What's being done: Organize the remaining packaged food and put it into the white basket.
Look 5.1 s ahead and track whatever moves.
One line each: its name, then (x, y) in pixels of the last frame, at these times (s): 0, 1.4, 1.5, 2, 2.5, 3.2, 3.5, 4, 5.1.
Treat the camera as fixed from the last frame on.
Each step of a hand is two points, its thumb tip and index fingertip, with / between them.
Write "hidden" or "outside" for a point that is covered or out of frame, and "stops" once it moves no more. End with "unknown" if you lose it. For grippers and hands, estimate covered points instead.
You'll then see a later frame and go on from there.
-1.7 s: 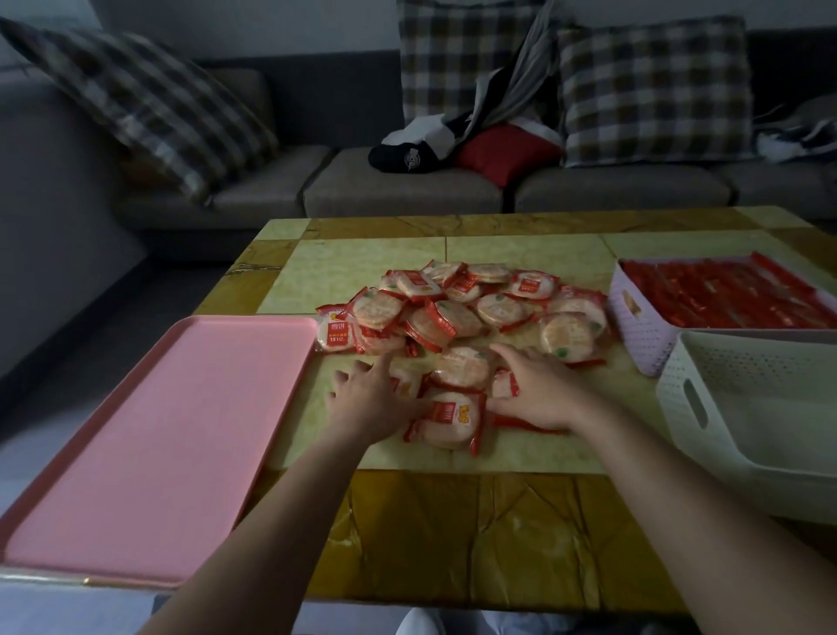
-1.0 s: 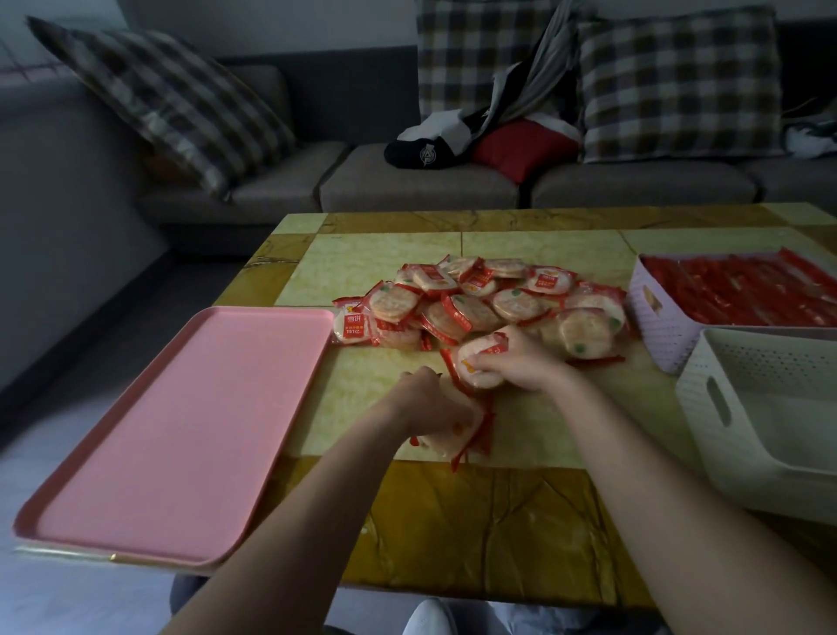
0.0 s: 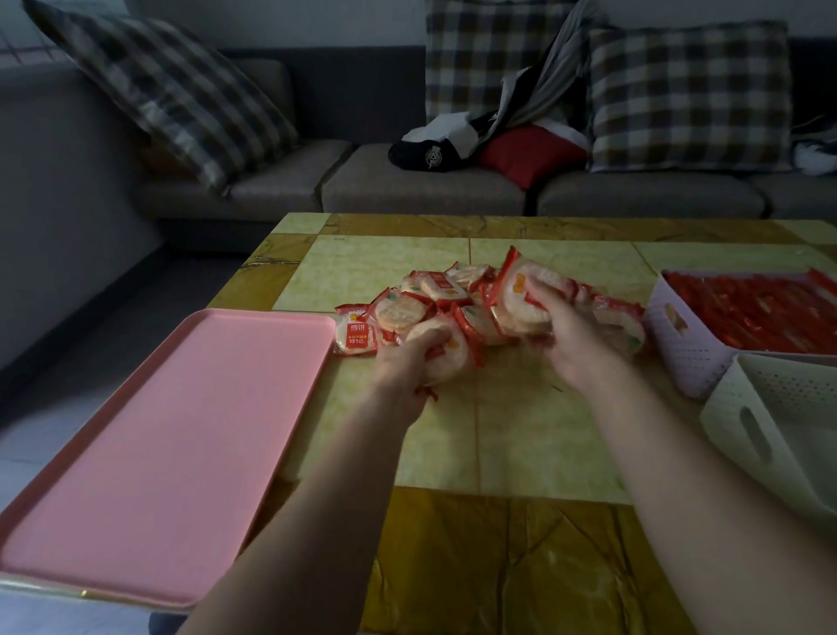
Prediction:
bunch of red-edged rice cracker packets: (438, 351) outside outside hidden hidden hidden hidden hidden hidden
bunch of red-edged rice cracker packets: (530, 296) outside outside outside outside hidden hidden hidden hidden
red-edged rice cracker packet: hidden hidden (812, 464) (773, 483) (770, 451) (733, 457) (735, 459) (737, 458) (744, 476)
red-edged rice cracker packet: hidden hidden hidden (794, 537) (794, 537) (797, 532) (830, 450) (756, 453) (750, 455)
red-edged rice cracker packet: hidden hidden hidden hidden hidden hidden outside outside (804, 461)
left hand: (454, 332)/(437, 338) outside/(815, 324) outside/(813, 346) (756, 486)/(768, 418) (799, 498)/(786, 400) (743, 462)/(723, 399) (744, 465)/(721, 400) (773, 481)/(714, 398) (761, 485)/(755, 399)
right hand: (517, 281)/(523, 291) outside outside (780, 469)/(791, 453) (761, 414)/(775, 400) (836, 561)/(818, 517) outside/(826, 431) (774, 455)/(746, 416) outside/(800, 426)

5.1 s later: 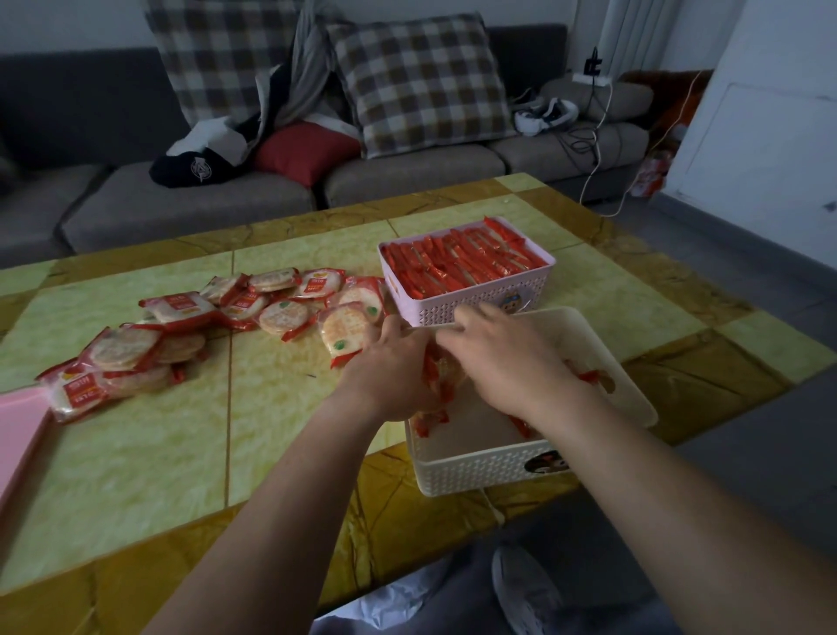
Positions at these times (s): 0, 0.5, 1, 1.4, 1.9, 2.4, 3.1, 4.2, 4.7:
red-edged rice cracker packet: (435, 380) (436, 397) (439, 400) (438, 396) (432, 402) hidden hidden hidden hidden
red-edged rice cracker packet: (449, 373) (448, 384) (448, 391) (447, 383) (447, 399) hidden hidden hidden hidden
red-edged rice cracker packet: hidden (552, 374) (528, 379) (508, 348) (479, 341) (478, 347) hidden hidden hidden
red-edged rice cracker packet: hidden hidden (503, 406) (503, 406) (503, 406) (502, 404) (533, 361) (510, 386) (505, 361)
red-edged rice cracker packet: hidden hidden hidden (568, 411) (568, 411) (568, 411) (568, 411) (542, 396) (502, 382)
left hand: (442, 401)/(435, 334) (452, 401)/(438, 328) (450, 400)/(445, 342) (459, 401)/(446, 333) (483, 338)/(483, 295) (469, 356)/(479, 307) (488, 370)/(468, 347) (489, 389)/(488, 355) (511, 401)/(470, 327)
right hand: (482, 359)/(450, 346) (451, 384)/(447, 352) (510, 417)/(529, 378) (515, 336)/(503, 329) (497, 350)/(471, 321) (498, 427)/(490, 397) (523, 364)/(525, 353) (534, 416)/(527, 386) (510, 413)/(509, 388)

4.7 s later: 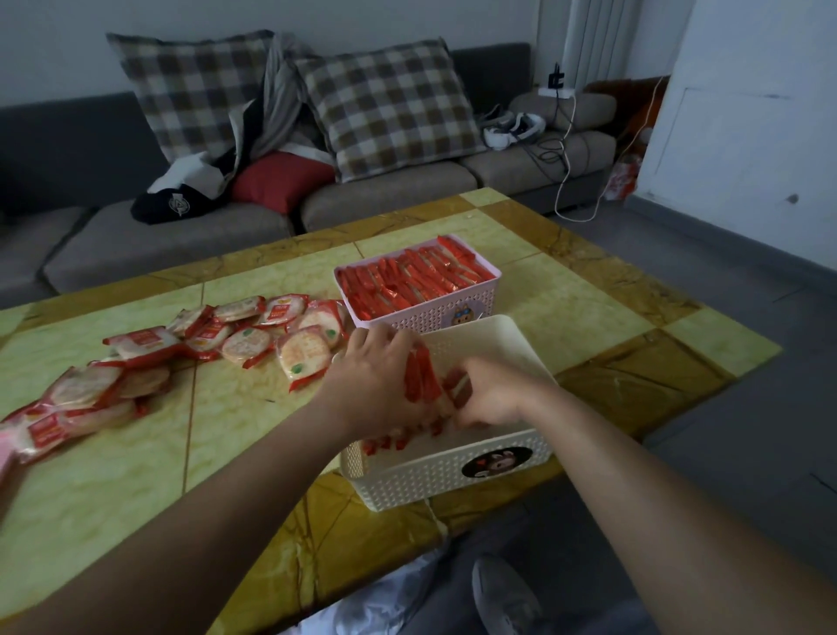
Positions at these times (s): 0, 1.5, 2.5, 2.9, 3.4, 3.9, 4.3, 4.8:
stack of red-edged rice cracker packets: (303, 354) (303, 354) (300, 373) (263, 442) (250, 473) (227, 479) (178, 461) (126, 421)
red-edged rice cracker packet: hidden (258, 314) (264, 319) (217, 377) (203, 391) (203, 391) (203, 391) (228, 383)
left hand: (444, 414)/(412, 344) (251, 404)/(241, 380) (255, 360)/(253, 344) (213, 427)/(222, 424) (250, 483)/(239, 435) (220, 500)/(177, 471) (130, 466)/(147, 454) (122, 412)/(143, 403)
right hand: (454, 425)/(457, 400) (283, 378)/(283, 328) (249, 345)/(275, 311) (219, 421)/(251, 390) (232, 479)/(265, 375) (235, 489)/(246, 427) (204, 456)/(205, 410) (204, 366)/(216, 361)

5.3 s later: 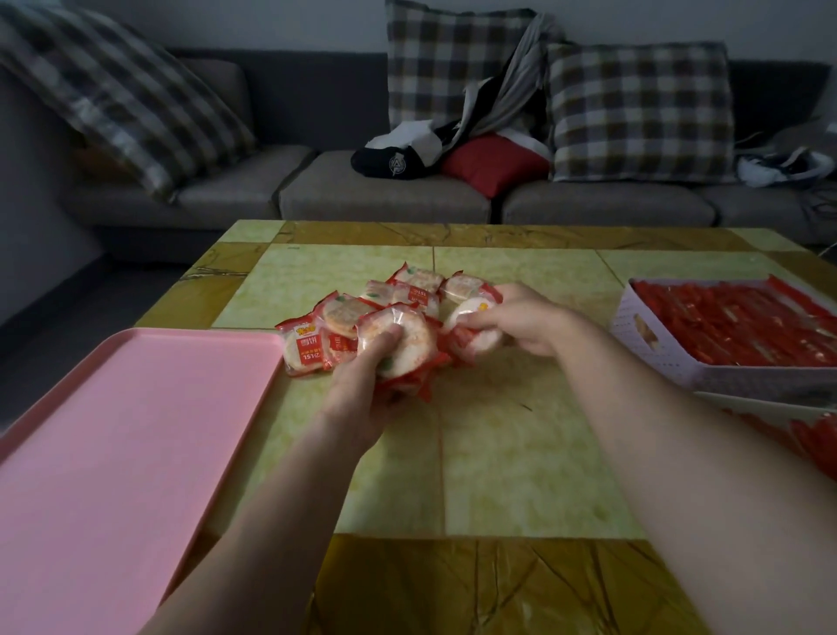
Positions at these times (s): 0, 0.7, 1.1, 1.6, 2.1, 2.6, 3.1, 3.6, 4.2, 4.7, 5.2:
stack of red-edged rice cracker packets: (398, 346) (540, 342) outside outside hidden hidden hidden hidden hidden hidden hidden
red-edged rice cracker packet: (473, 325) (600, 343) (755, 414) outside outside (834, 474) (786, 432) (814, 519) (804, 513) (763, 533) (785, 542)
red-edged rice cracker packet: hidden hidden hidden (804, 556) (804, 556) (804, 556) (811, 548) outside outside outside (809, 552)
left hand: (404, 332)/(404, 342) (529, 329)/(531, 332) outside outside outside (833, 453)/outside (794, 411)/(764, 352) outside (806, 493)/(756, 436) (770, 492)/(790, 494) (810, 542)/outside
right hand: (457, 333)/(461, 312) (587, 269)/(558, 314) outside outside outside outside (828, 546)/(801, 516) outside outside outside outside

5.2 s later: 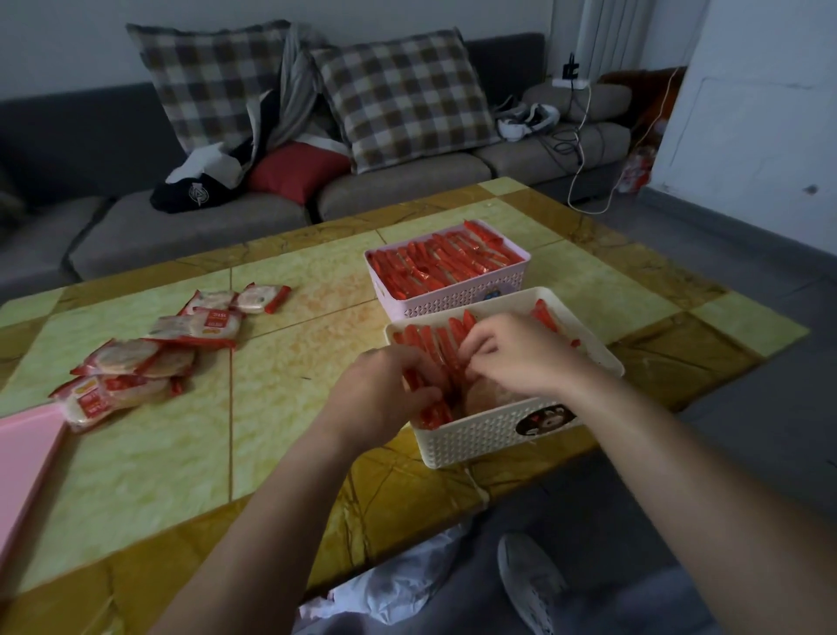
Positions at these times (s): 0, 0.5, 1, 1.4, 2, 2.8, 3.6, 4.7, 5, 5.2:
red-edged rice cracker packet: (488, 394) (495, 391) (473, 379) (453, 399) (452, 404) hidden hidden hidden hidden hidden
red-edged rice cracker packet: hidden hidden hidden (540, 341) (521, 368) (479, 398) (472, 394) hidden hidden hidden
red-edged rice cracker packet: hidden hidden hidden (557, 333) (546, 342) (534, 352) (508, 336) (507, 351) stops
red-edged rice cracker packet: hidden hidden hidden hidden hidden hidden (541, 363) (541, 344) (535, 357) (540, 360)
left hand: (434, 393)/(439, 388) (436, 398)/(441, 383) (428, 375)/(435, 371) (431, 370)/(450, 372) (460, 394)/(449, 381) (475, 379)/(474, 388) (500, 353)/(490, 304) (513, 359)/(493, 309) stops
right hand: (476, 360)/(463, 370) (498, 384)/(490, 375) (456, 360)/(480, 362) (436, 392)/(462, 403) (511, 356)/(503, 349) (543, 339)/(545, 325) (519, 307)/(498, 311) (554, 320)/(540, 320) (540, 346)/(528, 333) (546, 341)/(523, 327)

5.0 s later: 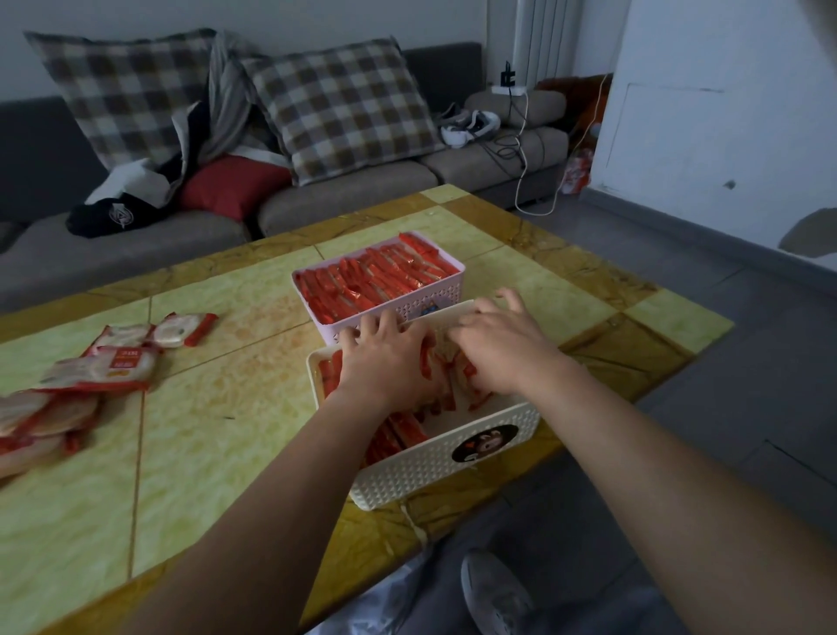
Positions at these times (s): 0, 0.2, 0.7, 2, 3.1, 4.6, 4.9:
red-edged rice cracker packet: (471, 374) (477, 378) (457, 353) hidden hidden hidden hidden
pile of red-edged rice cracker packets: (39, 424) (39, 424) hidden (28, 424) (136, 465) (138, 472) (147, 398)
left hand: (445, 378)/(424, 327) (446, 378)/(424, 325) (447, 381)/(424, 330) (29, 452)/outside (98, 499)/(64, 468) (78, 464)/(102, 468) (93, 385)/(128, 385)
right hand: (475, 363)/(463, 349) (481, 356)/(458, 343) (469, 330)/(452, 347) (50, 457)/(58, 380) (90, 428)/(135, 388) (79, 453)/(149, 405) (85, 367)/(156, 313)

